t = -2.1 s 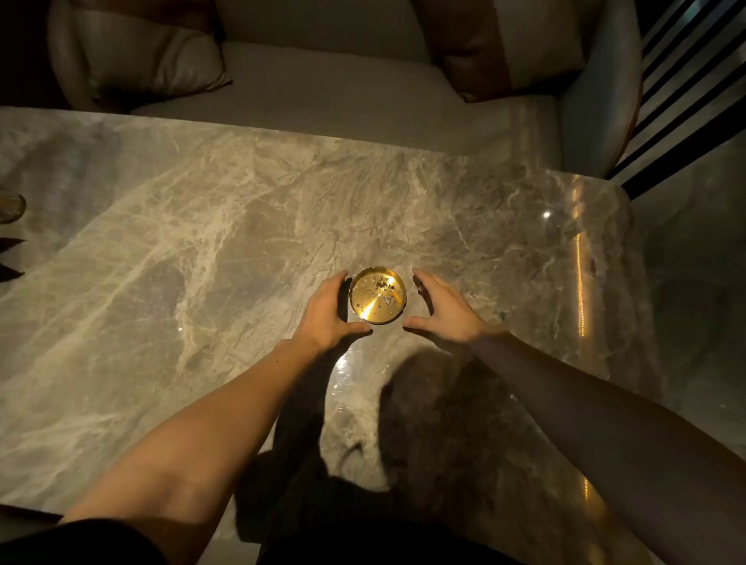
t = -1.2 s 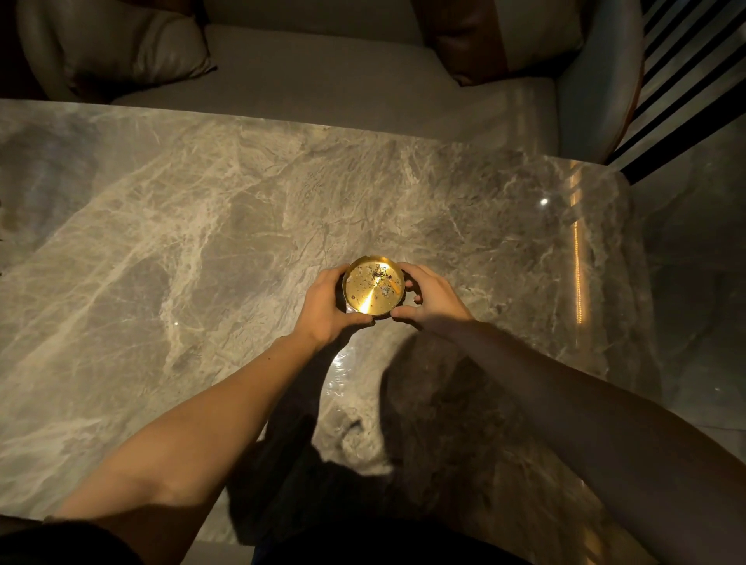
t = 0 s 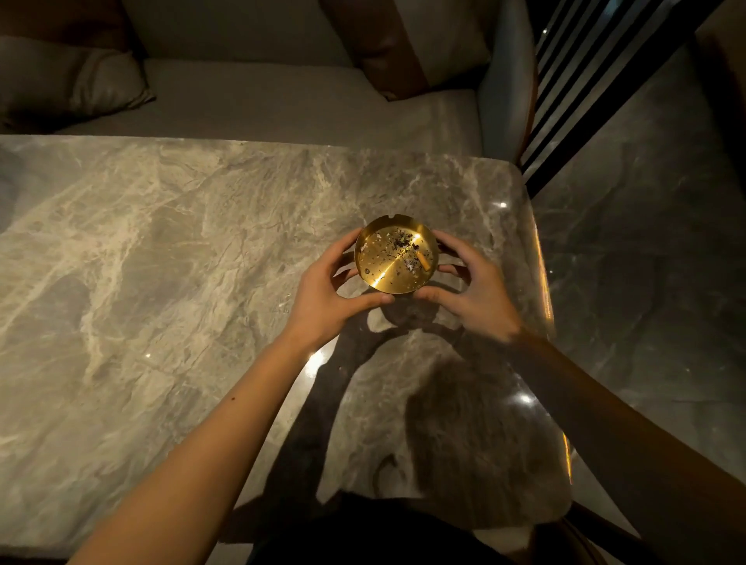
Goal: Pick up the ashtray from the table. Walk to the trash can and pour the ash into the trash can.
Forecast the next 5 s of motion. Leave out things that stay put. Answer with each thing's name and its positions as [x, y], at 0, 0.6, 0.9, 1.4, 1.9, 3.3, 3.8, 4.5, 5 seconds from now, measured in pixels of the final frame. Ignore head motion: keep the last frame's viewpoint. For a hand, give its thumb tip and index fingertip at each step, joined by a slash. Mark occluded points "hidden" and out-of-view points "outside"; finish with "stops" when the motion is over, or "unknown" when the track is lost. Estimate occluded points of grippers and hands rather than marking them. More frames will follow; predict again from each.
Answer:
round gold metal ashtray: [396, 255] [447, 273] [558, 294] [661, 297] [622, 329] [536, 346] [517, 353] [504, 352] [501, 351]
left hand: [392, 303]/[365, 232] [445, 318]/[424, 252] [559, 340]/[520, 278] [664, 336]/[623, 279] [624, 349]/[608, 315] [557, 350]/[520, 343] [522, 355]/[508, 350] [507, 349]/[490, 352] [497, 346]/[487, 350]
right hand: [412, 294]/[428, 230] [466, 312]/[483, 258] [577, 329]/[586, 275] [682, 329]/[680, 286] [638, 348]/[633, 323] [550, 357]/[540, 342] [528, 354]/[524, 350] [514, 355]/[515, 356] [513, 355]/[509, 352]

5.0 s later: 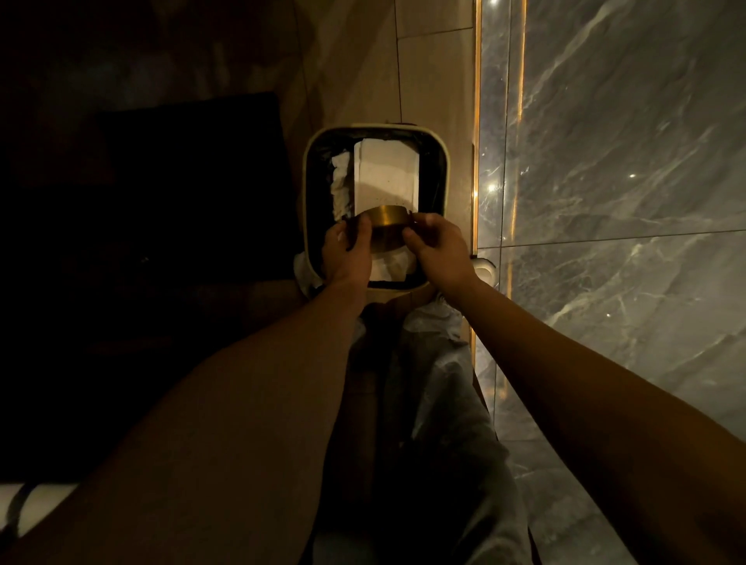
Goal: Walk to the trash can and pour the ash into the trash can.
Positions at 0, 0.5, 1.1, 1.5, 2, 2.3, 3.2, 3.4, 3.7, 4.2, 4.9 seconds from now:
round gold metal ashtray: [384, 225] [384, 225] [386, 222] [386, 223] [394, 222] [404, 226] [391, 225] [391, 229] [389, 222] stops
left hand: [367, 217]/[356, 223] [368, 227]/[350, 211] [381, 235]/[356, 203] [399, 251]/[353, 205] [413, 260]/[365, 199] [419, 267]/[380, 189] [422, 257]/[378, 198] [423, 259]/[379, 203] [419, 256]/[382, 202] [419, 252]/[378, 190] [414, 252]/[360, 194]
right hand: [407, 231]/[407, 221] [407, 228]/[406, 213] [393, 231]/[406, 210] [400, 245]/[409, 205] [412, 244]/[416, 196] [422, 242]/[424, 190] [404, 219]/[390, 178] [403, 229]/[390, 189] [400, 240]/[386, 199] [404, 226]/[389, 180] [404, 231]/[402, 189]

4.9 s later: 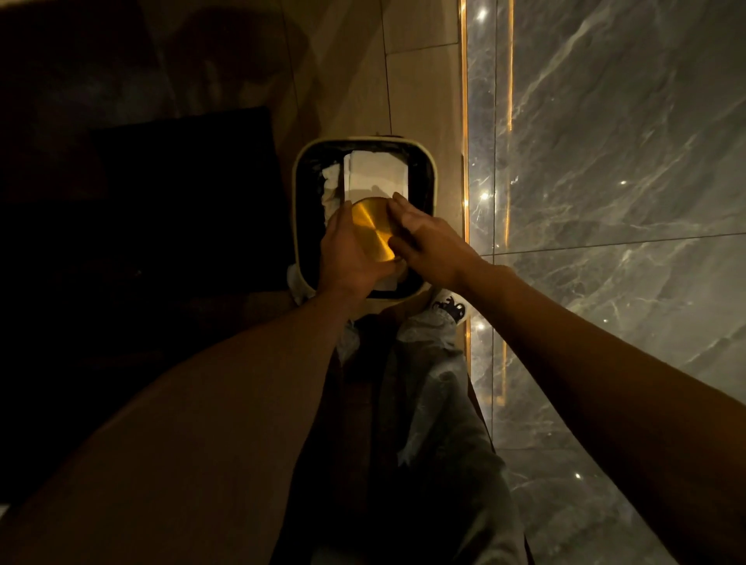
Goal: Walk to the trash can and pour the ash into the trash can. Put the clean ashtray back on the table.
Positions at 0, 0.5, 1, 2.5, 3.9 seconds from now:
round gold metal ashtray: [375, 230] [394, 229] [417, 222] hidden hidden
left hand: [403, 261]/[349, 205] [401, 212]/[387, 221] [379, 181]/[390, 180] unknown
right hand: [393, 241]/[391, 199] [426, 214]/[410, 215] [457, 199]/[445, 186] unknown

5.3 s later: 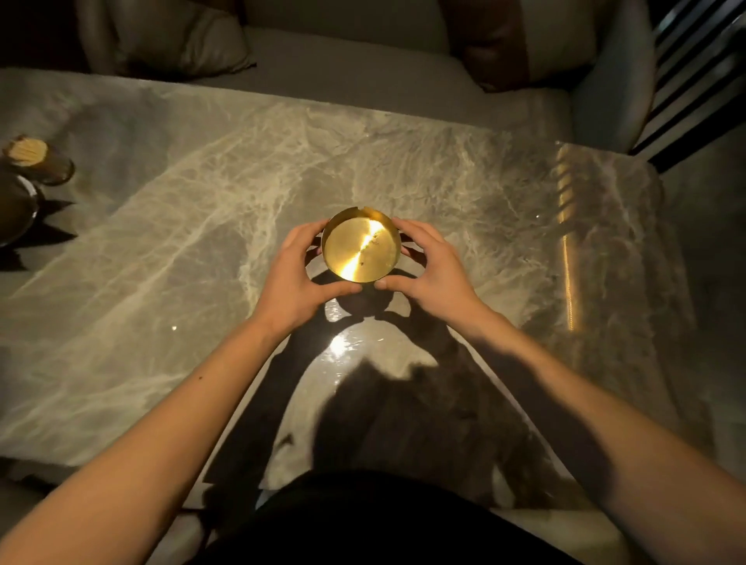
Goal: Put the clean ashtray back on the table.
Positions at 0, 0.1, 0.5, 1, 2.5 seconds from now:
round gold metal ashtray: [360, 245] [342, 243] [282, 252] [130, 280] outside
left hand: [359, 290]/[334, 222] [341, 289]/[317, 219] [290, 299]/[250, 233] [135, 326]/[85, 264] outside
right hand: [371, 287]/[387, 223] [354, 286]/[372, 221] [302, 293]/[308, 225] [148, 318]/[152, 245] outside

